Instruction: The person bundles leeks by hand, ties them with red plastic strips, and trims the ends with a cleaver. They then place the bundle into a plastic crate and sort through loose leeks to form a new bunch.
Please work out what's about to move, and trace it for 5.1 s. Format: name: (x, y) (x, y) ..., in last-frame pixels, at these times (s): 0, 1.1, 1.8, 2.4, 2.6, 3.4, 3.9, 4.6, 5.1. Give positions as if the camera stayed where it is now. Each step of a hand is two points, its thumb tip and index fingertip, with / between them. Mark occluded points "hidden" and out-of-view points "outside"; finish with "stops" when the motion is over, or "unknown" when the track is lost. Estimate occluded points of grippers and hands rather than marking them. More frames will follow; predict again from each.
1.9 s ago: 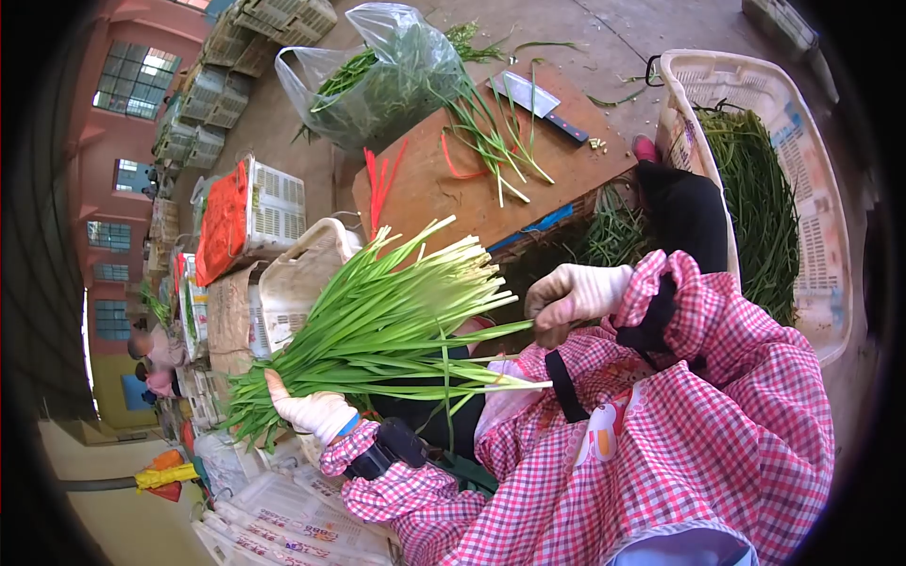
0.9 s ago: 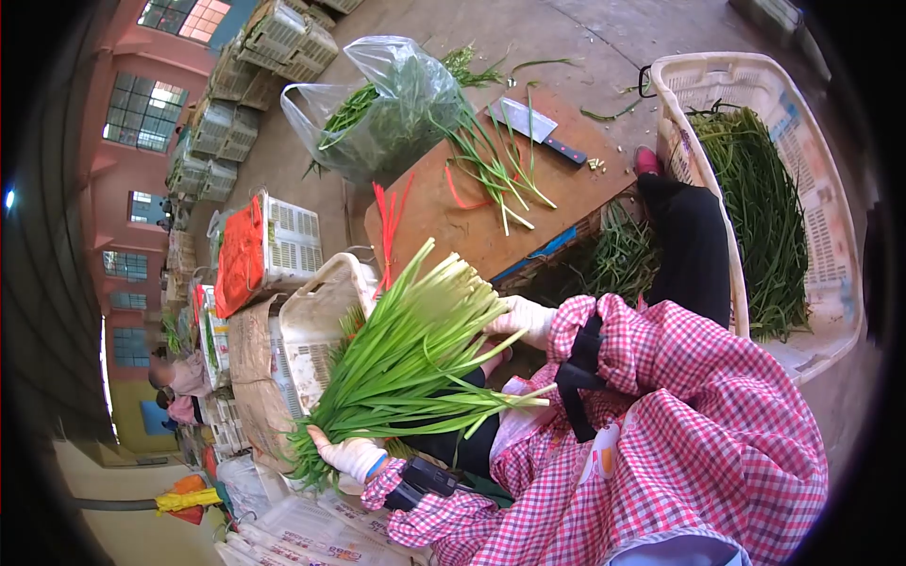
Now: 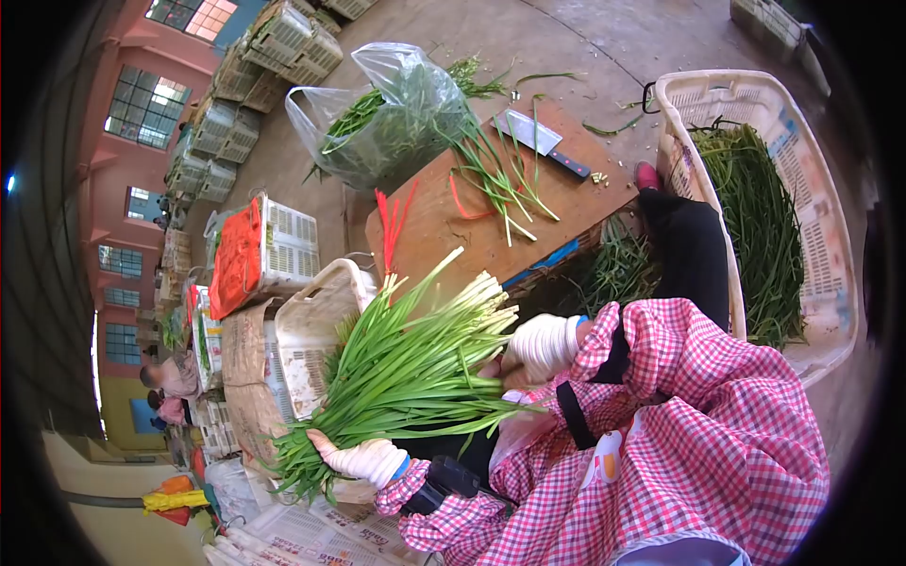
left hand: (310, 426)/(317, 409) (305, 404)/(318, 386) (289, 417)/(296, 407) (289, 418)/(302, 397) (288, 411)/(302, 390) (294, 428)/(298, 409) (296, 430)/(303, 420) (300, 427)/(308, 415) unknown
right hand: (507, 382)/(507, 373) (547, 372)/(543, 374) (637, 339)/(630, 323) (488, 351)/(478, 331) (495, 341)/(489, 334) (511, 391)/(496, 377) (604, 378)/(611, 392) (497, 356)/(492, 343) unknown

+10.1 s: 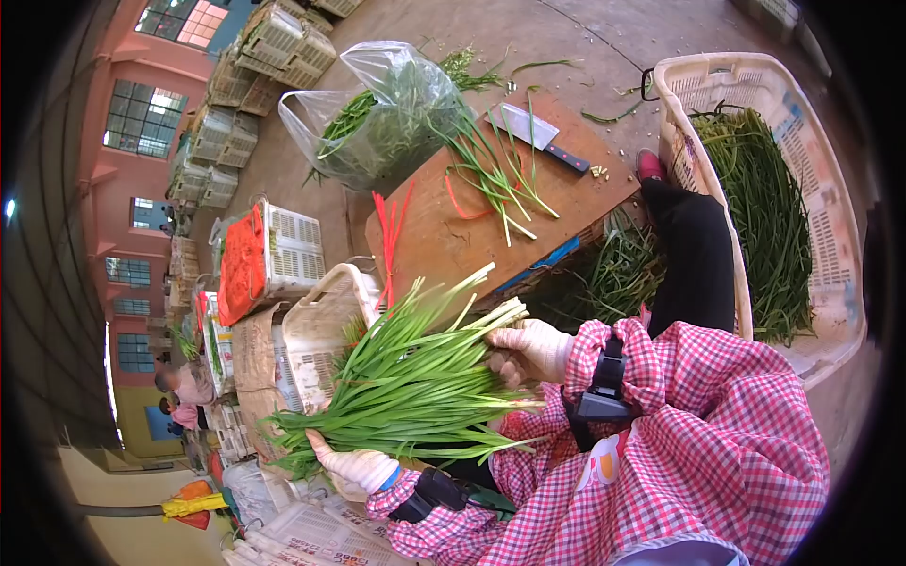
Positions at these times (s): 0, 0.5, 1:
right hand: (490, 336)/(485, 342) (509, 347)/(500, 351) (595, 368)/(599, 369)

